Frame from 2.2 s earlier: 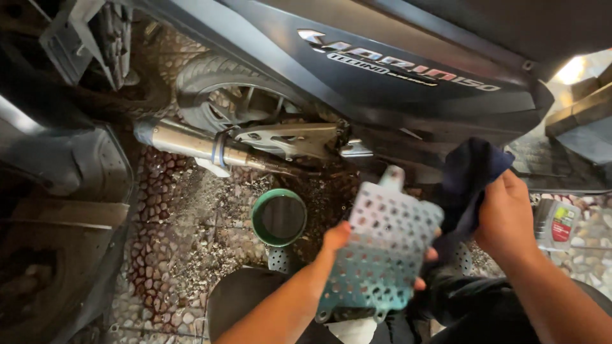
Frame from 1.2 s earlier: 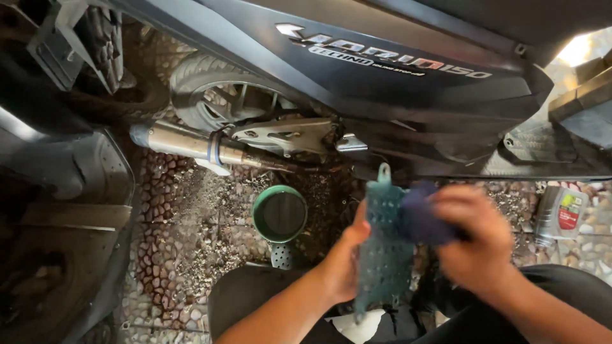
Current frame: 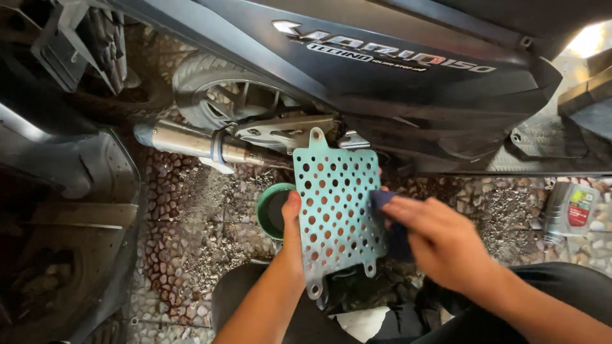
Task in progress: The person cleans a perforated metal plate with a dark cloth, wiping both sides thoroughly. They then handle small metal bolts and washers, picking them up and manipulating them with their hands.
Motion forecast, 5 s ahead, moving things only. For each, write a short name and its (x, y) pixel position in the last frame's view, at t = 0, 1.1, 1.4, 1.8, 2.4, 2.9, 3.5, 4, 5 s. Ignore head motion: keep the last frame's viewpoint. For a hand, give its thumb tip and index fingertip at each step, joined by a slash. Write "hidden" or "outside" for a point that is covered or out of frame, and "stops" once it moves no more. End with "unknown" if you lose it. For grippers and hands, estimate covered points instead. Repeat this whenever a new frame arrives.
teal perforated metal plate: (339, 210) (325, 208) (322, 210) (355, 200) (387, 197) (400, 220) (393, 224) (390, 204) (357, 180)
dark navy cloth: (394, 222) (386, 247) (426, 288) (430, 246) (459, 214) (405, 197) (424, 195) (437, 185) (433, 172)
left hand: (292, 186)/(360, 168) (291, 194)/(336, 147) (269, 198)/(325, 141) (279, 224)/(313, 138) (343, 188)/(341, 196) (359, 210)/(368, 194) (369, 217)/(366, 219) (356, 208)/(355, 207) (295, 180)/(304, 187)
right hand: (415, 230)/(390, 203) (413, 256)/(384, 240) (408, 232)/(385, 237) (424, 208)/(415, 211) (467, 170)/(475, 146) (381, 234)/(372, 208) (414, 200)/(411, 170) (448, 146)/(457, 122) (462, 150)/(458, 129)

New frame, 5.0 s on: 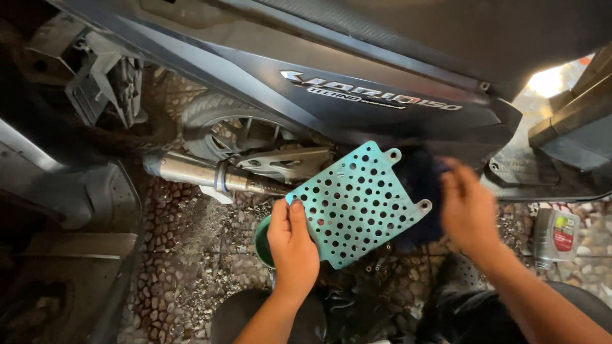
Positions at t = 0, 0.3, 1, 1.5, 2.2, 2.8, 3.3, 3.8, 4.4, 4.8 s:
teal perforated metal plate: (354, 204) (343, 196) (350, 202) (314, 185) (304, 178) (297, 178) (330, 195) (362, 226) (371, 211) (374, 199)
dark navy cloth: (423, 196) (455, 196) (406, 195) (422, 185) (422, 195) (424, 184) (479, 182) (392, 207) (385, 199) (382, 201)
left hand: (297, 205)/(305, 212) (296, 199)/(305, 206) (301, 202)/(312, 209) (267, 196)/(280, 197) (251, 190)/(265, 188) (245, 186)/(255, 186) (287, 187)/(295, 193) (331, 202)/(337, 215) (357, 209)/(333, 193) (327, 196)/(321, 184)
right hand: (446, 176)/(442, 157) (494, 198)/(486, 179) (421, 201)/(447, 170) (453, 187)/(453, 167) (461, 172)/(441, 176) (504, 173)/(494, 164) (521, 206)/(515, 174) (430, 205)/(436, 189) (400, 219)/(395, 212) (408, 209)/(411, 200)

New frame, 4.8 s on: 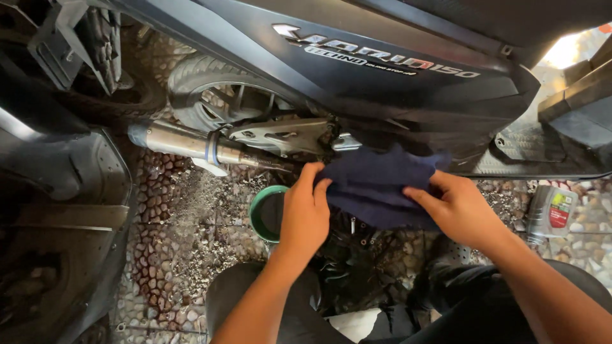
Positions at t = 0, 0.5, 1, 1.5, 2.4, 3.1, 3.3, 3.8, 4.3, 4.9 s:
teal perforated metal plate: (374, 183) (377, 168) (374, 150) (410, 187) (380, 175) (394, 166) (404, 172) (422, 171) (439, 158) (428, 161)
dark navy cloth: (382, 186) (396, 174) (384, 171) (394, 204) (377, 196) (387, 189) (401, 194) (412, 194) (419, 192) (410, 191)
left hand: (325, 180)/(319, 167) (405, 228)/(400, 221) (352, 191)/(350, 177) (385, 219)/(377, 193) (360, 204)/(355, 189) (370, 208)/(368, 189) (383, 216)/(376, 198) (382, 221)/(382, 208) (373, 214)/(383, 219) (376, 216)/(386, 210)
right hand: (410, 194)/(413, 186) (405, 194)/(401, 177) (421, 186)/(414, 187) (412, 188)/(418, 165) (398, 206)/(397, 193) (423, 198)/(422, 200) (426, 202)/(423, 194) (433, 200)/(431, 192) (446, 193)/(441, 186) (440, 194)/(432, 194)

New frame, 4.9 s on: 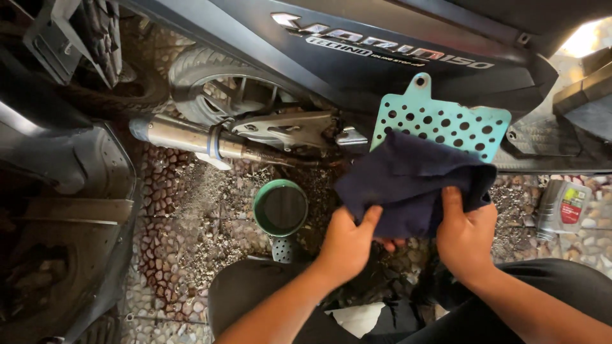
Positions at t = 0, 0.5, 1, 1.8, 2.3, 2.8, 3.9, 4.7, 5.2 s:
teal perforated metal plate: (435, 153) (451, 132) (413, 145) (426, 154) (437, 164) (418, 165) (413, 174) (428, 155) (458, 142)
dark navy cloth: (416, 184) (433, 190) (401, 195) (405, 197) (406, 209) (413, 205) (412, 205) (425, 198) (450, 190)
left hand: (381, 210)/(392, 204) (398, 226)/(399, 219) (355, 192)/(355, 195) (348, 206)/(354, 195) (324, 191)/(327, 194) (355, 206)/(356, 196) (343, 196)/(347, 195) (372, 211)/(365, 214) (370, 210)/(364, 225)
right hand: (447, 187)/(439, 187) (469, 173)/(459, 161) (433, 190)/(435, 215) (448, 195)/(444, 199) (454, 206)/(453, 205) (444, 200)/(436, 192) (448, 206)/(440, 208) (463, 186)/(455, 179) (496, 179)/(483, 187)

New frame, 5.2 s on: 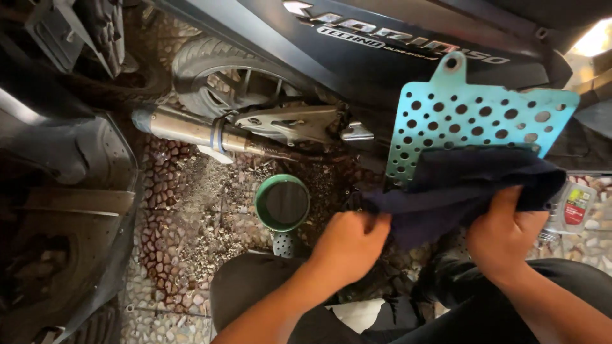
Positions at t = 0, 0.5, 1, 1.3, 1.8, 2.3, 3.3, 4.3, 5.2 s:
teal perforated metal plate: (473, 141) (387, 166) (364, 163) (350, 151) (395, 212) (405, 187) (383, 241) (350, 213) (379, 243)
dark navy cloth: (464, 191) (433, 212) (391, 191) (453, 156) (410, 171) (483, 171) (391, 217) (438, 196) (407, 179)
left hand: (380, 209)/(373, 225) (348, 186)/(362, 184) (340, 187)/(350, 190) (310, 170)/(326, 168) (375, 206)/(384, 202) (362, 190)/(371, 195) (338, 178)/(384, 164) (308, 168)/(357, 142) (329, 177)/(396, 166)
right hand: (512, 181)/(497, 188) (483, 183)/(473, 185) (406, 239)/(370, 206) (484, 159)/(472, 148) (429, 210)/(392, 174) (483, 161)/(469, 164) (419, 232)/(391, 192) (429, 204)/(432, 173) (415, 203)/(402, 188)

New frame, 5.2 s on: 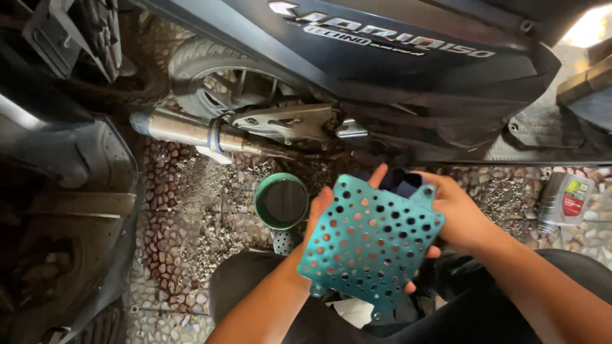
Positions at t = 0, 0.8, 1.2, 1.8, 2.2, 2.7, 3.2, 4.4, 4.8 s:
teal perforated metal plate: (369, 244) (346, 216) (351, 216) (341, 215) (377, 169) (395, 204) (401, 246) (369, 172) (390, 182)
dark navy cloth: (397, 180) (398, 215) (404, 215) (384, 222) (428, 194) (504, 161) (423, 217) (511, 153) (426, 186)
left hand: (319, 180)/(384, 167) (307, 183)/(331, 141) (307, 207)/(321, 137) (300, 200)/(313, 136) (343, 189)/(337, 168) (375, 222)/(363, 238) (386, 251)/(368, 260) (346, 203)/(349, 221) (365, 211)/(367, 221)
right hand: (405, 203)/(392, 189) (399, 203)/(410, 181) (390, 207)/(404, 182) (390, 223)/(379, 208) (431, 189)/(420, 184) (473, 188)/(473, 171) (429, 197)/(426, 167) (545, 130)/(517, 122) (436, 202)/(429, 198)

